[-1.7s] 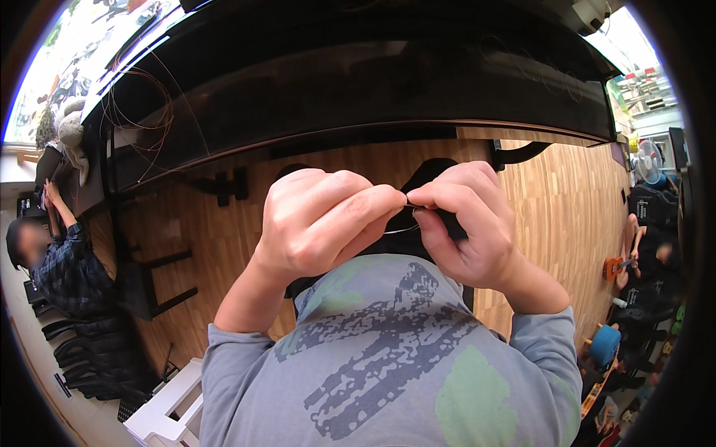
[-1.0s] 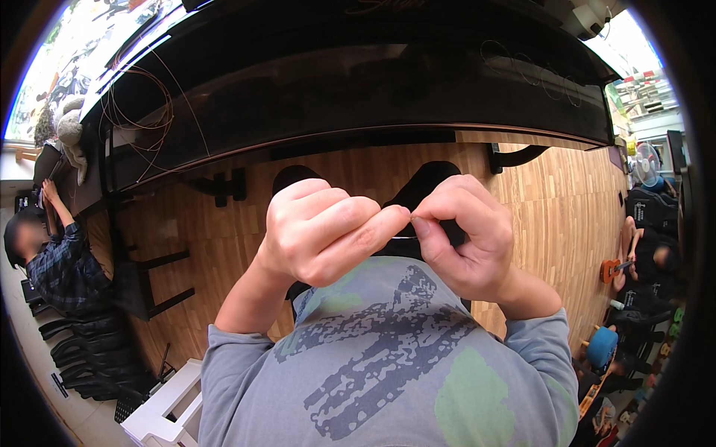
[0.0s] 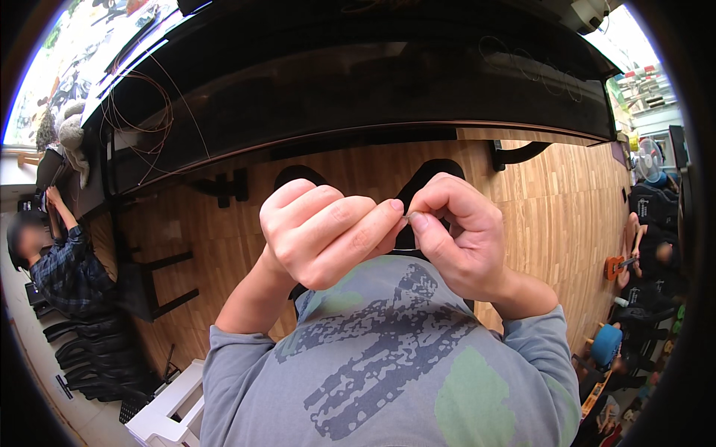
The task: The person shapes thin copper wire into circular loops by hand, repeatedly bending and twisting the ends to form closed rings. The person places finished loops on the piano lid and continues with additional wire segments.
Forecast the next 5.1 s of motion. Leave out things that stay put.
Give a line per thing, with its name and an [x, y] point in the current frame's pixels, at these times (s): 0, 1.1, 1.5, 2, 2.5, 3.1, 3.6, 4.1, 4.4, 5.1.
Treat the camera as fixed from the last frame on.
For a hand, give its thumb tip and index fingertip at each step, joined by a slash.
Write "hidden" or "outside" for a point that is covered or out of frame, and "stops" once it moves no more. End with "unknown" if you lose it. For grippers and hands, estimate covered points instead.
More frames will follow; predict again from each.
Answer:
thin silver wire ring: [407, 229] [399, 241] [404, 246] [411, 247] [415, 249] hidden hidden [386, 201] [429, 77] [452, 41]
left hand: [395, 214]/[394, 204] [383, 224]/[388, 224] [386, 238]/[395, 225] [384, 243]/[396, 230] [398, 243]/[397, 236] [404, 283]/[406, 266] [404, 297]/[410, 278] [388, 189]/[385, 146] [326, 122]/[339, 122] [455, 90]/[446, 51]
right hand: [416, 219]/[416, 219] [413, 229]/[409, 221] [419, 235]/[412, 229] [422, 248]/[415, 235] [426, 240]/[423, 233] [418, 274]/[413, 275] [413, 279]/[406, 278] [411, 180]/[406, 181] [449, 77]/[444, 75] [483, 72]/[492, 62]

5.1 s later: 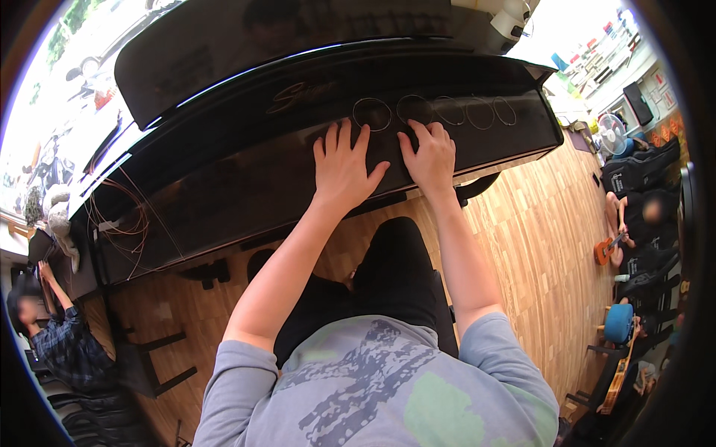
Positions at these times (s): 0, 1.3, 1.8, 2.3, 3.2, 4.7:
thin copper wire: [154, 212] [154, 212] [154, 212] [155, 208] [175, 222] [188, 242]
left hand: [381, 163]/[366, 127] [391, 169]/[392, 165] [179, 226]/[152, 226] [180, 233]/[190, 225] [246, 278]/[257, 270] [201, 258]/[210, 256]
right hand: [406, 136]/[413, 122] [429, 137]/[432, 134] [396, 162]/[398, 160] [264, 264]/[266, 262] [213, 260]/[221, 269] [257, 322]/[264, 318]

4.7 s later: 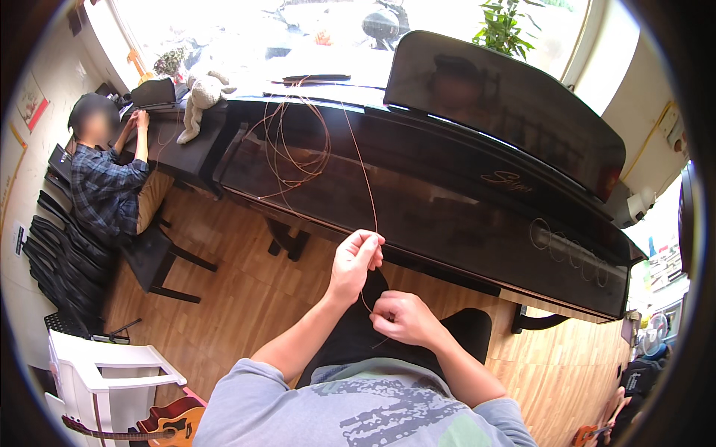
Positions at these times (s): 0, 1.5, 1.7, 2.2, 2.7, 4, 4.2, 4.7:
thin copper wire: [375, 218] [541, 300] [493, 215] [482, 298] [408, 267] [446, 258] [449, 258] [469, 275]
left hand: [374, 238]/[382, 242] [434, 373]/[454, 367] [425, 266]/[435, 242] [453, 316]/[470, 304] [417, 260]/[422, 271] [459, 283]/[450, 281] [461, 285]/[453, 284] [465, 301]/[456, 299]
right hand: [376, 318]/[381, 318] [596, 288]/[581, 286] [522, 334]/[506, 323] [453, 326]/[456, 319] [505, 315]/[505, 306] [518, 257]/[512, 248] [507, 261]/[501, 253] [487, 268]/[490, 242]

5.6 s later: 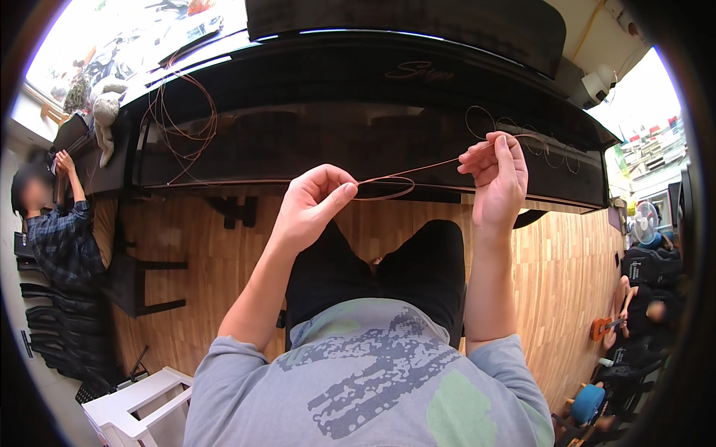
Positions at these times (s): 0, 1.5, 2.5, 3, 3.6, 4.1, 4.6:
thin copper wire: [386, 184] [400, 179] [393, 174] [392, 171] [390, 169] [381, 162] [373, 153]
left hand: [352, 182]/[354, 186] [347, 149]/[358, 156] [370, 149]/[384, 162] [370, 160]/[382, 174] [362, 148]/[374, 160] [357, 150]/[369, 162] [333, 134]/[341, 152]
right hand: [505, 139]/[489, 138] [422, 146]/[411, 155] [412, 140]/[401, 146] [423, 145]/[412, 164] [420, 156]/[408, 168] [364, 186]/[363, 176] [390, 168]/[380, 174]

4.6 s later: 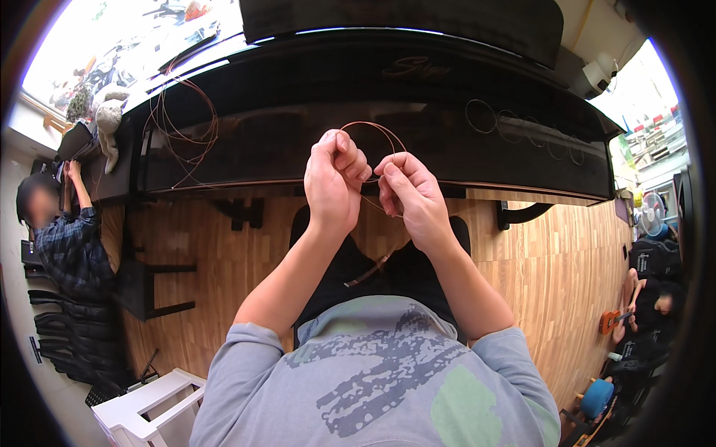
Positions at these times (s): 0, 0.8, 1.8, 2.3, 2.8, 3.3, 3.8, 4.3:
thin copper wire: [371, 151] [375, 156] [383, 161] [383, 163] [409, 185] [399, 163] [393, 160] [393, 154]
left hand: [331, 133]/[339, 151] [325, 119]/[320, 157] [371, 133]/[362, 164] [371, 134]/[371, 157] [405, 170]/[408, 153] [377, 137]/[387, 149] [364, 133]/[371, 143] [358, 129]/[368, 139]
right hand: [389, 166]/[380, 171] [381, 206]/[375, 185] [398, 158]/[374, 170] [405, 153]/[396, 179] [419, 154]/[421, 185] [431, 129]/[418, 153] [420, 156]/[407, 158] [433, 164]/[424, 167]

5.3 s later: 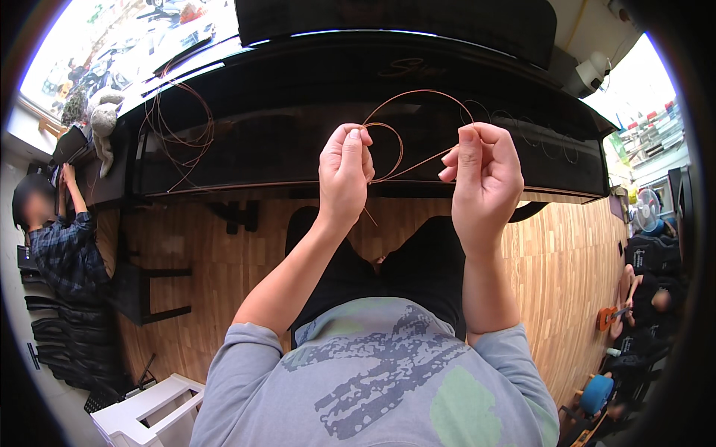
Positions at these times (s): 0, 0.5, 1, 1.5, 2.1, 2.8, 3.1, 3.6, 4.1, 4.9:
thin copper wire: [393, 149] [388, 146] [391, 145] [382, 137] [377, 138] [372, 137] [381, 144] [392, 150] [384, 141] [379, 132]
left hand: [357, 131]/[368, 143] [350, 128]/[362, 139] [355, 128]/[366, 141] [343, 124]/[350, 134] [339, 128]/[345, 135] [334, 130]/[342, 136] [347, 133]/[355, 140] [361, 137]/[370, 148] [356, 135]/[363, 144] [344, 129]/[349, 138]
right hand: [463, 132]/[458, 134] [448, 137]/[450, 143] [461, 127]/[459, 131] [406, 154]/[404, 158] [399, 160]/[406, 152] [463, 154]/[440, 113] [450, 139]/[437, 103] [431, 121]/[426, 103] [406, 143]/[411, 125] [397, 156]/[391, 170]

